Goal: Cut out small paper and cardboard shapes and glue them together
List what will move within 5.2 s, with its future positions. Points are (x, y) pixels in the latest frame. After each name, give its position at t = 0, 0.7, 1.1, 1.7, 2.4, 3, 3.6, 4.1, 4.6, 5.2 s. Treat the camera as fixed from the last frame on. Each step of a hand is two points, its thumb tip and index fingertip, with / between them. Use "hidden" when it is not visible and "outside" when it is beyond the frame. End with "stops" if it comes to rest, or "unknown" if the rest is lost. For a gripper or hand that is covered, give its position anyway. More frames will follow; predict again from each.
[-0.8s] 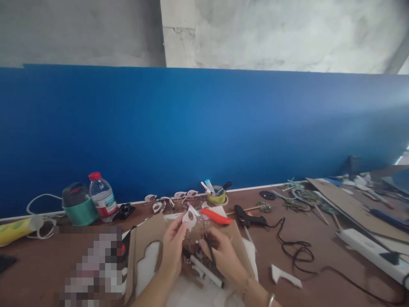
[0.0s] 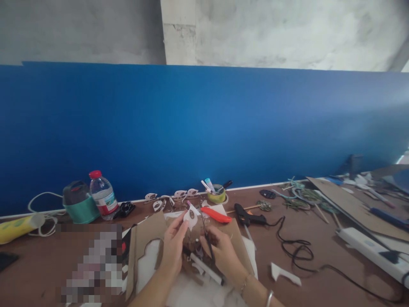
black-handled scissors: (207, 238) (207, 237) (203, 234) (202, 234) (204, 234) (204, 236) (204, 234) (205, 232) (206, 231) (211, 223)
right hand: (199, 238)/(203, 244) (199, 239)/(202, 241) (198, 240)/(201, 241) (199, 241)/(202, 241) (200, 240)/(200, 240) (200, 241)/(202, 241) (201, 239)/(202, 239) (202, 237)/(204, 243) (203, 236)/(203, 242) (217, 234)/(216, 226)

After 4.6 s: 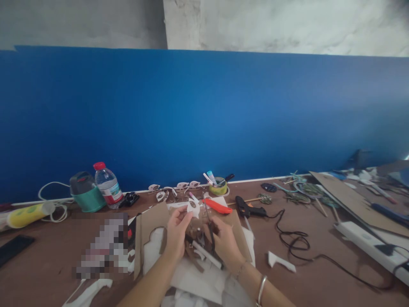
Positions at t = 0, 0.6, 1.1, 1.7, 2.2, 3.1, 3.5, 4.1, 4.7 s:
black-handled scissors: (210, 225) (214, 216) (214, 219) (213, 219) (211, 215) stops
black hot glue gun: (246, 208) (246, 208) (246, 208) (246, 208) (246, 208) (256, 198) (232, 214) (214, 228) (214, 227)
right hand: (204, 226)/(205, 231) (218, 224)/(217, 216) (217, 226)/(212, 215) (217, 225)/(207, 218) (210, 232)/(202, 232) (261, 208)/(266, 195) (224, 214)/(224, 214) (214, 230)/(214, 234) (214, 231)/(213, 232)

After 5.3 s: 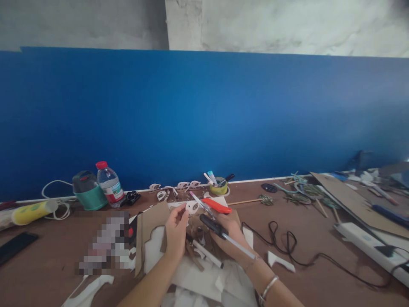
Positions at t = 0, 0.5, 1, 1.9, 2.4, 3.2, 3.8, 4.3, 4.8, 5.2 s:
black hot glue gun: (214, 225) (213, 226) (213, 225) (212, 229) (211, 230) (211, 229) (239, 205) (244, 212) stops
right hand: (215, 229)/(214, 232) (214, 231)/(213, 233) (215, 230)/(214, 233) (212, 234)/(210, 234) (212, 236)/(208, 233) (213, 234)/(209, 232) (246, 212)/(240, 201) (257, 219)/(247, 205) (252, 215)/(245, 205) (209, 232)/(204, 229)

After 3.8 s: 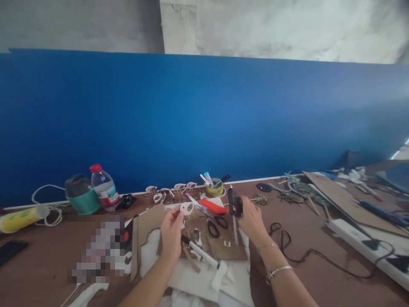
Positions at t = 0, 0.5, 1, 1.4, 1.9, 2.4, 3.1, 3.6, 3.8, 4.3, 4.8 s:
small white paper cutout: (187, 208) (186, 208) (187, 208) (188, 208) (191, 210) (196, 214) (197, 215) (197, 215) (197, 215) (201, 220) (206, 211)
black hot glue gun: (235, 205) (240, 212) stops
left hand: (183, 211)/(181, 207) (183, 211)/(181, 207) (183, 211)/(182, 207) (184, 212)/(182, 207) (187, 213)/(186, 208) (191, 215)/(191, 210) (193, 215)/(192, 211) (193, 215)/(193, 212) (193, 215)/(193, 212) (197, 218)/(197, 214) (195, 217)/(195, 219)
right hand: (241, 212)/(235, 201) (253, 218)/(243, 205) (248, 215)/(240, 205) (205, 233)/(200, 230) (209, 227)/(205, 231) (209, 223)/(207, 217) (209, 223)/(208, 217) (209, 223)/(208, 217) (209, 223)/(208, 217) (209, 220)/(204, 215) (211, 215)/(209, 216)

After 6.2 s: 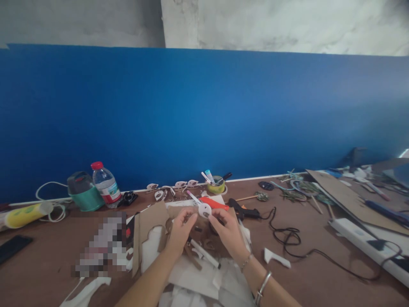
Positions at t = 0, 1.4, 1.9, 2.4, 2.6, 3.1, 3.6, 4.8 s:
small white paper cutout: (204, 210) (205, 210) (208, 206) (201, 212) (197, 210) (194, 208) stops
black hot glue gun: (240, 210) (240, 210) (240, 210) (240, 210) (240, 210) (239, 210) (246, 198) (208, 226)
left hand: (197, 215)/(197, 216) (199, 217)/(198, 223) (196, 216)/(195, 215) (198, 219)/(199, 217) (193, 214)/(194, 212) (189, 210)/(190, 206) (185, 210)/(185, 205) (186, 210)/(186, 207)
right hand: (209, 214)/(209, 218) (209, 215)/(209, 219) (212, 212)/(211, 213) (205, 225)/(200, 220) (215, 224)/(204, 220) (249, 217)/(240, 206) (237, 202)/(236, 199) (214, 231)/(208, 230)

